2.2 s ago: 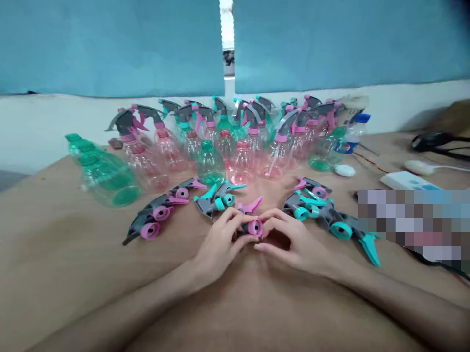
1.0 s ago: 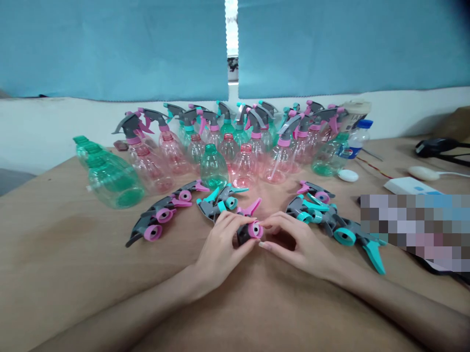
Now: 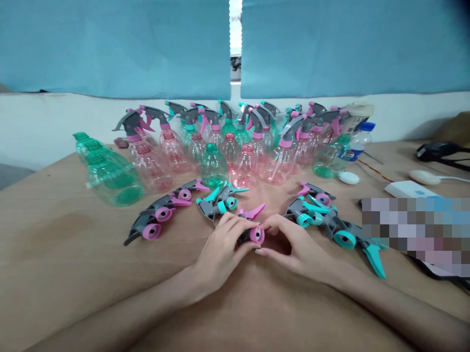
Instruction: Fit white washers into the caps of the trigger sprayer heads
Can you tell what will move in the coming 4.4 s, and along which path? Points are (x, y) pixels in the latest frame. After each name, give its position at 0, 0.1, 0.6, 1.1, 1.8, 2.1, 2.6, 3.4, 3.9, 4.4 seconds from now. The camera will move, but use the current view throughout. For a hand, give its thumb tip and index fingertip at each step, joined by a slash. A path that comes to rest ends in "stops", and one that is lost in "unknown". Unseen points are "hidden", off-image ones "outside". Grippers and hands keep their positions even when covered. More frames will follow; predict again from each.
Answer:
small white washer: (258, 235) (258, 235) (257, 235) (257, 233) (258, 234) (260, 237) (260, 237) (264, 239) (266, 233) (265, 226)
right hand: (261, 251)/(259, 237) (261, 250)/(259, 238) (259, 250)/(258, 235) (259, 253)/(257, 236) (260, 250)/(260, 238) (258, 252)/(263, 241) (259, 251)/(259, 238) (258, 250)/(265, 244) (270, 233)/(269, 240) (275, 230)/(268, 233)

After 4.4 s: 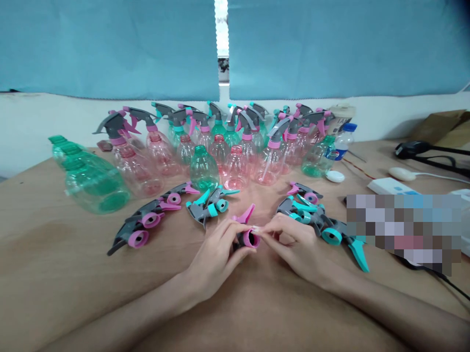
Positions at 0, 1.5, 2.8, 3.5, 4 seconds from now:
small white washer: (255, 230) (249, 239) (253, 241) (252, 243) (250, 240)
right hand: (264, 233)/(258, 237) (261, 251)/(248, 248) (261, 249)/(258, 250) (262, 249)/(257, 254) (259, 251)/(251, 252)

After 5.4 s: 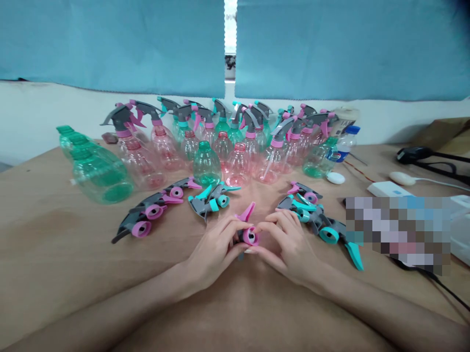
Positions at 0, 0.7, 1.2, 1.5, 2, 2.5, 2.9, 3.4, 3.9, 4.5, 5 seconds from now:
pink and grey trigger sprayer head: (247, 233) (247, 231) (240, 226) (236, 210) (310, 194) (330, 218) stops
small white washer: (251, 236) (251, 233) (246, 228) (240, 213) (317, 197) hidden hidden hidden hidden hidden hidden
pink and grey trigger sprayer head: (134, 224) (134, 224) (134, 224) (134, 224) (134, 224) (134, 224) (134, 224) (134, 224) (134, 224) (118, 232) (148, 236)
left hand: (251, 242)/(253, 234) (248, 240)/(250, 228) (243, 234)/(247, 224) (239, 220)/(240, 199) (315, 203)/(323, 194) (291, 206)/(296, 205) (196, 222)/(204, 220) (186, 238)/(197, 235) (199, 222)/(206, 216) (178, 204)/(177, 186) (187, 210)/(189, 188)
right hand: (251, 247)/(255, 233) (255, 247)/(255, 237) (261, 237)/(251, 238) (268, 225)/(267, 220) (263, 267)/(260, 269) (261, 262)/(256, 265) (264, 238)/(259, 241) (304, 216)/(300, 199) unknown

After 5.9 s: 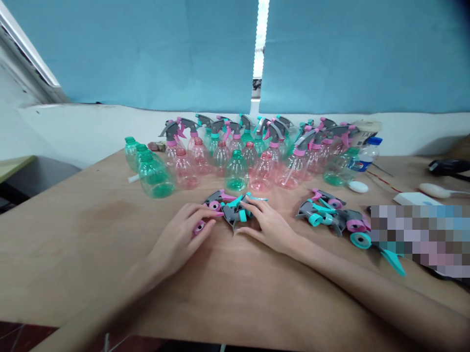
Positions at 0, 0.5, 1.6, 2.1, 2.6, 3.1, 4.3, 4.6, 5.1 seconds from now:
teal and grey trigger sprayer head: (248, 207) (264, 211) (270, 225) (266, 229) (268, 228) (268, 228) (268, 228) (270, 228) (273, 232)
pink and grey trigger sprayer head: (196, 230) (182, 237) stops
left hand: (212, 221)/(218, 216) (244, 223)/(248, 213) (273, 231)/(280, 218) (274, 233)/(276, 221) (278, 230)/(280, 220) (281, 236)/(279, 220) (277, 234)/(281, 219) (279, 233)/(282, 219) (279, 234)/(284, 225)
right hand: (239, 231)/(238, 204) (266, 224)/(259, 216) (282, 233)/(281, 224) (279, 236)/(273, 227) (280, 238)/(273, 231) (281, 233)/(275, 229) (280, 237)/(275, 227) (280, 237)/(279, 227) (281, 241)/(282, 230)

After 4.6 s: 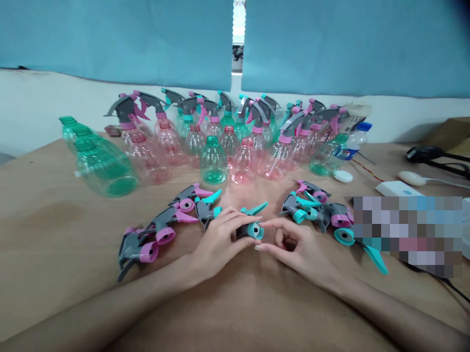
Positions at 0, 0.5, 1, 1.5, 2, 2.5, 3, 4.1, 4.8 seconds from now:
teal and grey trigger sprayer head: (250, 230) (253, 234) (254, 235) (252, 232) (253, 232) (250, 229) (255, 233) (258, 234) (257, 237)
small white washer: (257, 230) (260, 235) (262, 236) (263, 238) (263, 239) (270, 224) (269, 236) (262, 238) (262, 240)
left hand: (259, 239)/(263, 222) (259, 240)/(265, 229) (260, 244)/(266, 230) (259, 243)/(264, 230) (263, 244)/(266, 227) (259, 240)/(260, 226) (264, 246)/(269, 225) (266, 248)/(271, 225) (268, 253)/(272, 231)
right hand: (260, 245)/(259, 230) (260, 249)/(262, 235) (258, 254)/(263, 238) (256, 249)/(264, 242) (262, 239)/(272, 245) (269, 224)/(266, 222) (272, 239)/(271, 238) (273, 245)/(271, 221) (273, 246)/(268, 224)

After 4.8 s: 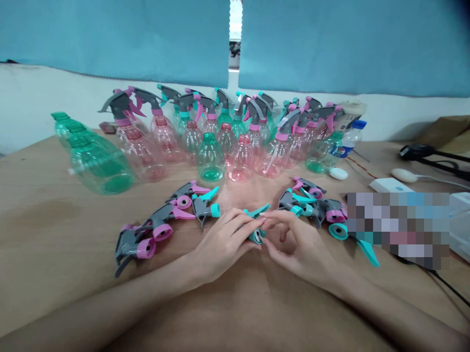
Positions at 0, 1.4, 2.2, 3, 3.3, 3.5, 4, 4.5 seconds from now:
teal and grey trigger sprayer head: (253, 233) (254, 234) (314, 240) (316, 233) stops
pink and grey trigger sprayer head: (137, 247) (137, 247) (137, 247) (124, 261) (169, 255) (207, 250) (242, 225) (245, 230)
left hand: (264, 248)/(268, 226) (261, 248)/(266, 228) (243, 253)/(250, 251) (132, 274)/(142, 271) unknown
right hand: (269, 241)/(264, 220) (257, 244)/(261, 226) (314, 257)/(306, 252) (254, 245)/(250, 247) (244, 242)/(240, 239) (253, 237)/(249, 229) (279, 214)/(283, 205) (258, 238)/(253, 217)

